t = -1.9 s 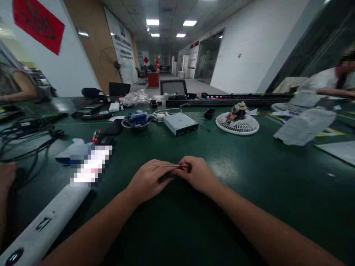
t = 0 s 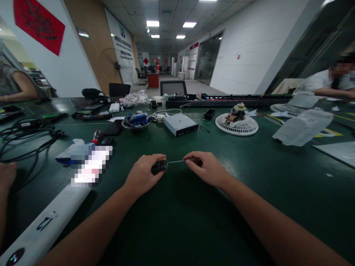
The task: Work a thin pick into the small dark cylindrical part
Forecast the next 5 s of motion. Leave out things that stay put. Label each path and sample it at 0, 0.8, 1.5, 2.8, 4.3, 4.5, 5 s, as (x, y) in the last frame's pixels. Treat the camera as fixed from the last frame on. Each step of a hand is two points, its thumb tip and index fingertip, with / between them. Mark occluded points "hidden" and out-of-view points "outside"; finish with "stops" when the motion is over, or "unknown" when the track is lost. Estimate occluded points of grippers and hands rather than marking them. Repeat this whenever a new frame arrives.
thin pick with red and black handle: (184, 160) (183, 154) (183, 150) (179, 153) (185, 160) (185, 162) (184, 164)
small round metal end cap: (166, 166) (173, 166) (181, 164) (169, 165) stops
left hand: (162, 169)/(166, 157) (160, 164)/(160, 151) (161, 164)/(163, 152) (165, 168)/(168, 162) stops
right hand: (187, 162)/(182, 162) (184, 156)/(189, 165) (180, 165)/(181, 164) (181, 157)/(180, 166) (187, 162)/(180, 160) (187, 162)/(180, 163) (185, 164)/(180, 166)

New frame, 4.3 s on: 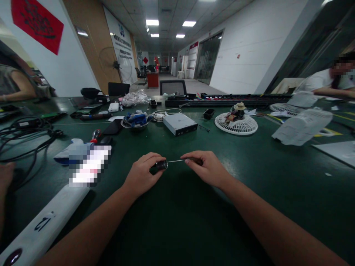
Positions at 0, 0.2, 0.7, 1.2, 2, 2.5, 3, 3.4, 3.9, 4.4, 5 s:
thin pick with red and black handle: (184, 160) (184, 161) (183, 163) (183, 162) (174, 169) (177, 159) (178, 158) (180, 151) (183, 157) (184, 163) (184, 164)
small dark cylindrical part: (159, 166) (159, 166) (159, 167) (159, 166) (155, 163) (164, 173) (167, 177) (162, 168) (157, 164) (159, 166) (160, 168)
small round metal end cap: (166, 165) (166, 165) (166, 166) (173, 203) (173, 181) (173, 170) (175, 176) (170, 166) (165, 162) (167, 165) (167, 166)
left hand: (162, 168)/(167, 160) (162, 169)/(167, 161) (161, 169)/(167, 162) (161, 168)/(167, 160) (158, 165)/(161, 158) (169, 177)/(175, 167) (172, 180)/(179, 171) (165, 171)/(169, 161) (162, 168)/(164, 158) (162, 169)/(167, 161) (163, 170)/(168, 162)
right hand: (186, 162)/(180, 160) (186, 162)/(179, 162) (185, 163)/(179, 165) (183, 162)/(182, 164) (176, 185)/(173, 179) (176, 173)/(178, 169) (175, 176)/(178, 171) (185, 156)/(182, 165) (188, 160)/(179, 156) (187, 163)/(179, 163) (185, 165)/(179, 166)

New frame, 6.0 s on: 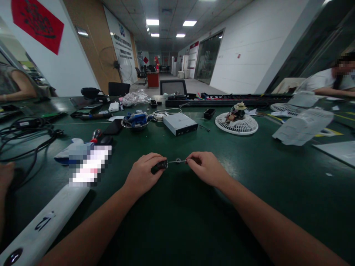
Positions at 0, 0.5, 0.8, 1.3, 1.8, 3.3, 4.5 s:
thin pick with red and black handle: (185, 161) (177, 155) (191, 144) (181, 156) (187, 149) (186, 149) (182, 155)
small dark cylindrical part: (160, 166) (157, 158) (159, 160) (165, 172) (166, 174) (145, 152) (149, 156)
small round metal end cap: (178, 160) (176, 160) (182, 163) (174, 170) (175, 172) hidden (154, 155)
left hand: (162, 168)/(167, 160) (160, 160)/(162, 151) (162, 163)/(164, 152) (169, 176)/(174, 166) (170, 176)/(177, 168) (148, 154)/(146, 147) (152, 159)/(152, 150)
right hand: (188, 160)/(186, 165) (179, 167)/(184, 164) (182, 161)/(190, 158) (177, 170)/(187, 168) (175, 170)/(181, 165) (179, 161)/(182, 162) (186, 157)/(183, 159)

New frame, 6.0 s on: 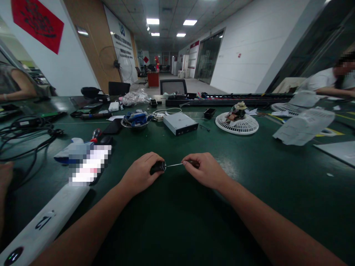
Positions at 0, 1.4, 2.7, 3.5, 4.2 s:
thin pick with red and black handle: (183, 164) (182, 164) (169, 170) (186, 151) (184, 151)
small dark cylindrical part: (158, 167) (159, 168) (156, 159) (165, 169) (165, 171)
small round metal end cap: (164, 166) (165, 168) hidden (172, 167) (173, 170)
left hand: (160, 171)/(164, 164) (160, 172)/(166, 163) (157, 162)/(160, 151) (166, 174)/(172, 163) (169, 176)/(175, 164)
right hand: (184, 163)/(180, 165) (182, 162)/(182, 167) (173, 183)/(171, 180) (175, 168)/(186, 164) (174, 169)/(182, 164)

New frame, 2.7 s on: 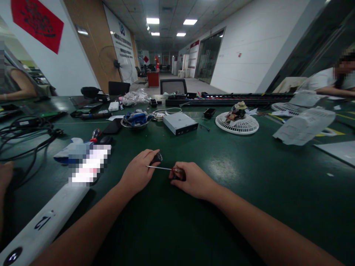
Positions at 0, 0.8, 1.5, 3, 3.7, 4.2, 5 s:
thin pick with red and black handle: (169, 170) (186, 151) (184, 151) (182, 154) (183, 162) (183, 160) (183, 164)
small dark cylindrical part: (156, 159) (165, 169) (165, 171) (153, 161) (158, 167) (159, 168) (160, 169)
small round metal end cap: hidden (172, 167) (173, 169) (160, 160) (165, 166) (165, 168) (166, 169)
left hand: (157, 162)/(160, 151) (166, 174)/(173, 163) (169, 176)/(175, 164) (157, 163)/(158, 156) (162, 169)/(165, 161) (163, 171)/(167, 163) (163, 171)/(168, 165)
right hand: (173, 183)/(171, 180) (175, 168)/(186, 164) (174, 169)/(182, 164) (187, 157)/(182, 155) (185, 162)/(179, 162) (187, 161)/(182, 162) (185, 163)/(180, 167)

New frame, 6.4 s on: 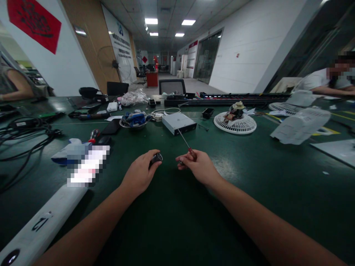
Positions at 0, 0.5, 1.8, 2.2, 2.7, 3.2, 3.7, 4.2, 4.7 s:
thin pick with red and black handle: (188, 146) (184, 155) (178, 176) (184, 159) (178, 159) (181, 158) (183, 159) (182, 161) (182, 164)
small dark cylindrical part: (156, 159) (163, 171) (166, 179) (167, 175) (167, 174) (153, 162) (158, 166) stops
small round metal end cap: (180, 163) (172, 170) (175, 179) (175, 175) (176, 175) (160, 162) (164, 165) (165, 167) (172, 178)
left hand: (159, 161)/(160, 152) (168, 178)/(168, 168) (171, 187)/(175, 176) (172, 182)/(175, 173) (172, 181)/(174, 170) (158, 166)/(156, 158) (162, 171)/(161, 162) (163, 172)/(163, 164) (162, 170)/(161, 162)
right hand: (179, 158)/(183, 160) (173, 169)/(179, 169) (176, 177)/(181, 176) (173, 176)/(182, 173) (173, 168)/(181, 173) (183, 157)/(180, 158) (183, 156)/(181, 160) (181, 158)/(180, 163) (181, 160)/(187, 169)

